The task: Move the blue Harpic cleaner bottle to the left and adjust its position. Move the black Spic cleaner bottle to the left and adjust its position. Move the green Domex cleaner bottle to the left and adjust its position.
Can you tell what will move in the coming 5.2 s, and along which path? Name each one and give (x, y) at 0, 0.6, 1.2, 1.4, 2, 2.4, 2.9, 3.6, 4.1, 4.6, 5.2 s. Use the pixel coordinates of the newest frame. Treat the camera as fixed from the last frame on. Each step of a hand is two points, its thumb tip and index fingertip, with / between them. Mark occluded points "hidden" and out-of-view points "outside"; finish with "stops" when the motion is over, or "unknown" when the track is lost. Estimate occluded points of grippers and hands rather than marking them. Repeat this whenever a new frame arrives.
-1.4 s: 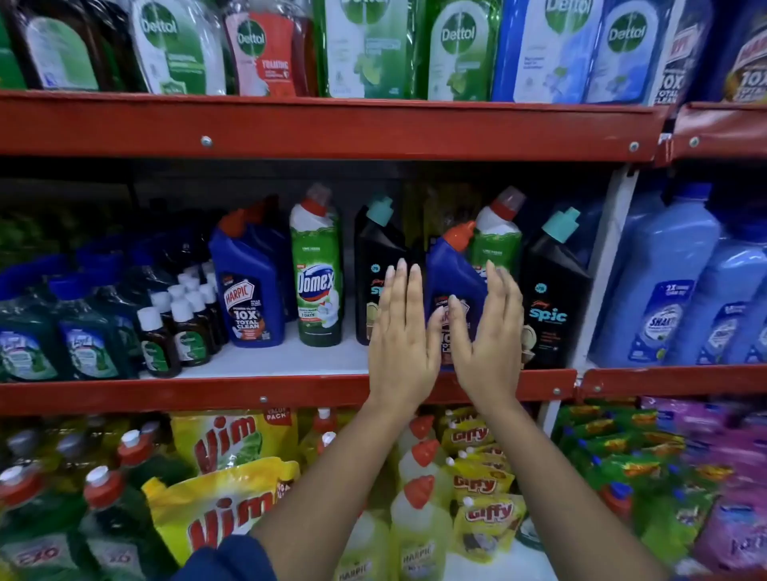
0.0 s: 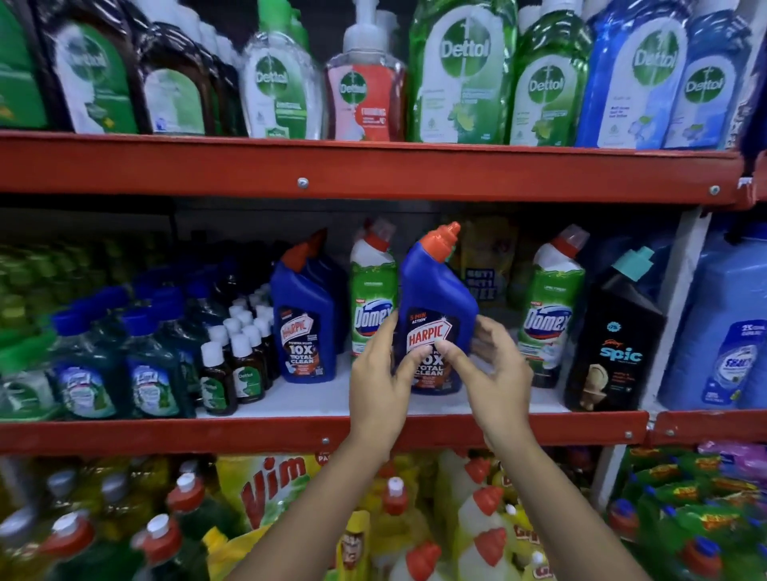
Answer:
blue Harpic cleaner bottle: (435, 314) (305, 339) (296, 338) stops
black Spic cleaner bottle: (616, 335) (616, 335) (616, 335) (616, 335) (616, 335) (612, 335) (581, 319) (456, 325) stops
green Domex cleaner bottle: (550, 308) (550, 308) (550, 308) (550, 308) (550, 308) (550, 308) (550, 308) (550, 308) (550, 308) (550, 308) (569, 311)
left hand: (425, 341)/(399, 308) (291, 363)/(276, 329) (296, 365)/(260, 320) (361, 371)/(339, 322) (595, 368)/(571, 328) (608, 360)/(579, 330) (580, 351)/(555, 321) (451, 355)/(427, 327) (456, 357)/(427, 330) (544, 325)/(529, 304) (555, 328)/(554, 309)
right hand: (443, 345)/(462, 320) (303, 361)/(328, 345) (310, 359)/(342, 317) (379, 364)/(411, 316) (606, 370)/(656, 332) (634, 370)/(646, 348) (601, 353)/(611, 333) (470, 353)/(477, 338) (476, 355)/(485, 339) (562, 325)/(579, 312) (570, 338)/(582, 317)

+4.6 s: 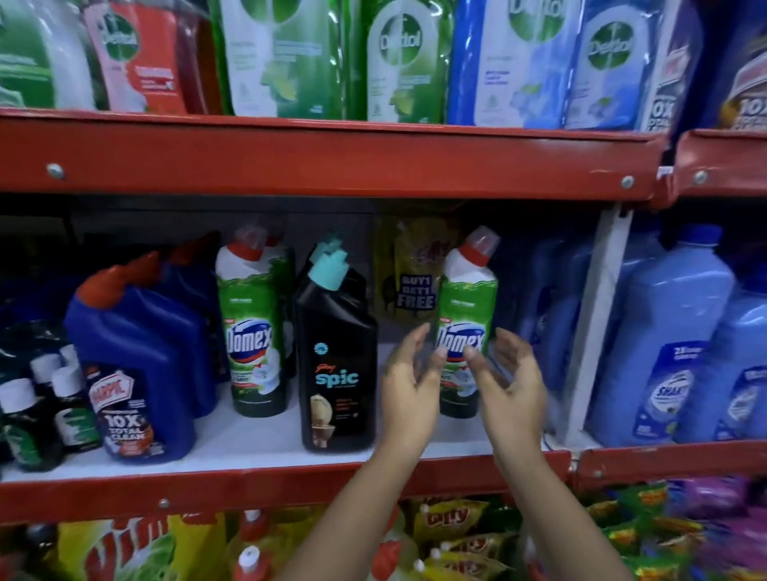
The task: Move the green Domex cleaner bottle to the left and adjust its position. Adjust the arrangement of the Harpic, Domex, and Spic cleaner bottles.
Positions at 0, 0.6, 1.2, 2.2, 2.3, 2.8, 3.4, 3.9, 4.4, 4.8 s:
green Domex cleaner bottle: (463, 326) (475, 331) (410, 345) (222, 351) (226, 350) (211, 350) (208, 352) (208, 352) (229, 345) (228, 349)
left hand: (446, 348)/(433, 322) (459, 351)/(454, 329) (387, 383)/(374, 345) (201, 375)/(196, 351) (207, 373)/(199, 350) (165, 382)/(161, 353) (94, 385)/(85, 363) (89, 400)/(66, 372) (205, 447)/(198, 368) (201, 452)/(197, 374)
right hand: (468, 348)/(492, 330) (477, 363)/(489, 339) (416, 402)/(437, 352) (223, 382)/(242, 346) (229, 382)/(250, 345) (234, 376)/(245, 337) (129, 404)/(175, 355) (127, 426)/(165, 364) (223, 416)/(259, 362) (227, 426)/(262, 368)

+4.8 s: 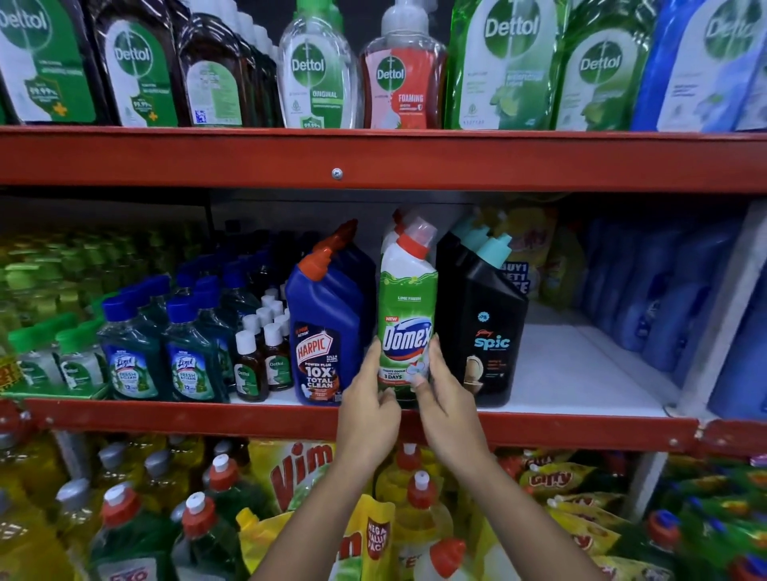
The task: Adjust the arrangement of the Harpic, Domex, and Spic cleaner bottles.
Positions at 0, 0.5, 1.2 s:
left hand: (389, 393)/(381, 333) (443, 381)/(440, 340) (486, 402)/(455, 340)
right hand: (414, 373)/(431, 331) (513, 361)/(517, 326) (509, 379)/(516, 336)

